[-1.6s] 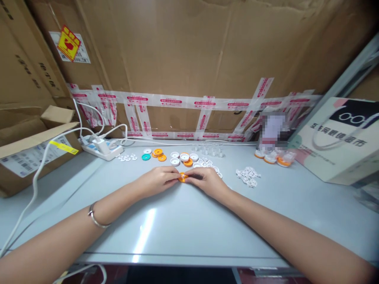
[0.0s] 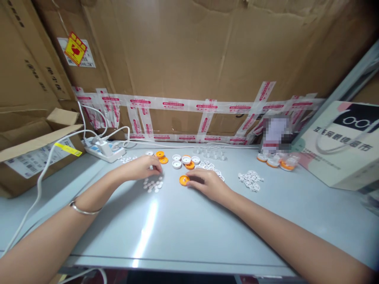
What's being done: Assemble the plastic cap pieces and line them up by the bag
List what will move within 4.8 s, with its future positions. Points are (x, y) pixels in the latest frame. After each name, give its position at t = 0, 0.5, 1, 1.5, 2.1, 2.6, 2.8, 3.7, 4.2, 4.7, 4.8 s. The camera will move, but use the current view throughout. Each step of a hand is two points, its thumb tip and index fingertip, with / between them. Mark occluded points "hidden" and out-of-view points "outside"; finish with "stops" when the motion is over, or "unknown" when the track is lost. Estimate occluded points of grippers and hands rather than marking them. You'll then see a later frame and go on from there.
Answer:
small white plastic insert: hidden hidden (180, 173) (183, 183) (182, 183) stops
left hand: (161, 171)/(163, 174) (162, 176)/(163, 179) (179, 181)/(180, 184) (176, 178)/(177, 182) (176, 182)/(181, 184) (164, 181)/(163, 184) (165, 180)/(165, 183) (184, 174)/(175, 166) (179, 178)/(180, 179) (175, 187)/(182, 189) (175, 188)/(181, 190)
right hand: (188, 183)/(184, 179) (187, 186)/(183, 174) (184, 186)/(181, 174) (186, 189)/(182, 173) (185, 189)/(182, 173) (184, 191)/(183, 173) (184, 188)/(183, 173) (192, 182)/(184, 179) (193, 178)/(188, 178) (189, 185)/(185, 186) (189, 185)/(185, 186)

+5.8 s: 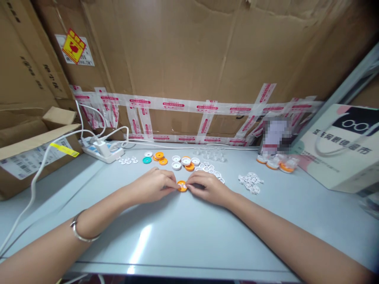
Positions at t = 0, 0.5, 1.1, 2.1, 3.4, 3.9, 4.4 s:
white round cap cover: (186, 161) (186, 161) (186, 161) (184, 175) (180, 184) (182, 188) (181, 189)
left hand: (175, 189)/(181, 191) (182, 191)/(184, 185) (180, 184)/(180, 184) (178, 166)/(182, 169) (179, 189)/(172, 189) (178, 190)/(180, 194) (175, 189)/(187, 196)
right hand: (190, 186)/(186, 187) (185, 192)/(185, 184) (185, 192)/(184, 185) (185, 173)/(187, 176) (182, 197)/(186, 178) (182, 197)/(186, 179) (184, 196)/(188, 181)

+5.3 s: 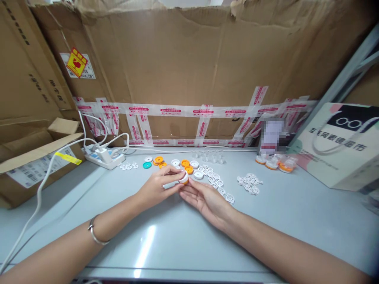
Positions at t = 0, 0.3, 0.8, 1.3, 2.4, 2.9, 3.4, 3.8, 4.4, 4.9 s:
orange round cap base: (185, 181) (187, 181) (189, 180) (187, 183) hidden (179, 191) stops
white round cap cover: (184, 177) (184, 179) (185, 179) (184, 183) (178, 185) (179, 187) stops
white plastic lattice piece: hidden hidden hidden hidden hidden (238, 180) (209, 168) (178, 178) (182, 175) (178, 173)
left hand: (180, 184)/(188, 175) (182, 186)/(190, 177) (182, 185)/(187, 169) (181, 188)/(189, 178) (179, 191)/(185, 184) (179, 193)/(187, 182) (183, 187)/(187, 174) (180, 181)/(184, 178) (183, 183)/(185, 170) (179, 180)/(180, 170)

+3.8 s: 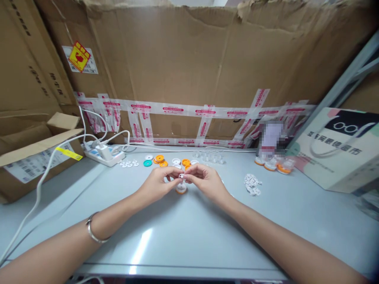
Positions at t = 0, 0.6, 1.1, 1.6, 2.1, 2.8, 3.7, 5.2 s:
white plastic lattice piece: (181, 177) (186, 173) (181, 171) (181, 172) (182, 173) (181, 171) (191, 184) (186, 178)
white plastic ring clip: hidden hidden hidden hidden hidden (210, 172) (195, 178) (189, 176)
left hand: (183, 179)/(187, 177) (187, 181)/(188, 168) (182, 178)/(183, 168) (181, 180)/(185, 169) (183, 180)/(185, 168) (182, 178)/(185, 166) (188, 194)/(197, 181) (189, 184)/(192, 170)
right hand: (183, 177)/(186, 176) (191, 170)/(194, 168) (207, 170)/(208, 170) (208, 170)/(208, 171) (204, 171)/(205, 172) (213, 173)/(208, 170) (194, 171)/(199, 172) (193, 173)/(191, 167)

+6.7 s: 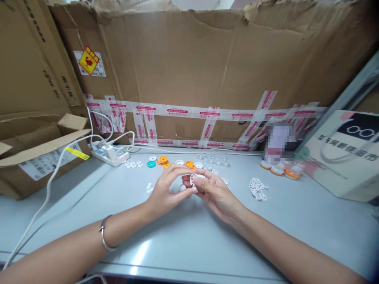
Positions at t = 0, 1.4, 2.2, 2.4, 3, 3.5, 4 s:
white plastic lattice piece: (193, 181) (186, 172) (193, 182) (194, 183) (189, 175) (192, 180) (191, 181)
white plastic ring clip: (194, 181) (186, 172) (193, 182) (194, 183) (189, 175) hidden hidden
white plastic lattice frame: hidden (218, 165) (200, 172) (198, 172) (196, 175) (195, 179) (194, 180)
left hand: (195, 190)/(195, 175) (188, 180)/(188, 166) (194, 192)/(200, 175) (195, 194)/(200, 176) (191, 186)/(190, 163) (192, 187)/(197, 173) (192, 187)/(195, 173)
right hand: (195, 179)/(191, 174) (217, 165)/(220, 166) (203, 174)/(205, 172) (202, 174)/(203, 169) (200, 177)/(198, 170) (197, 180)/(195, 175) (197, 181)/(195, 176)

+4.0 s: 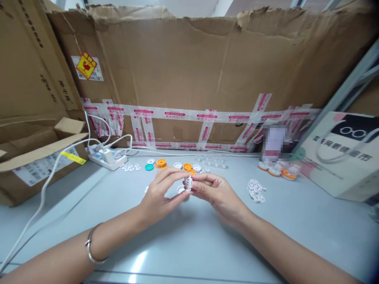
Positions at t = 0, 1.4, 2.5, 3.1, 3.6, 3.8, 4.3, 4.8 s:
right hand: (193, 184)/(191, 179) (193, 184)/(193, 178) (195, 185)/(195, 183) (195, 184)/(195, 184) (195, 182)/(192, 184) (194, 181)/(190, 183) (192, 184)/(189, 177) (193, 183)/(194, 187)

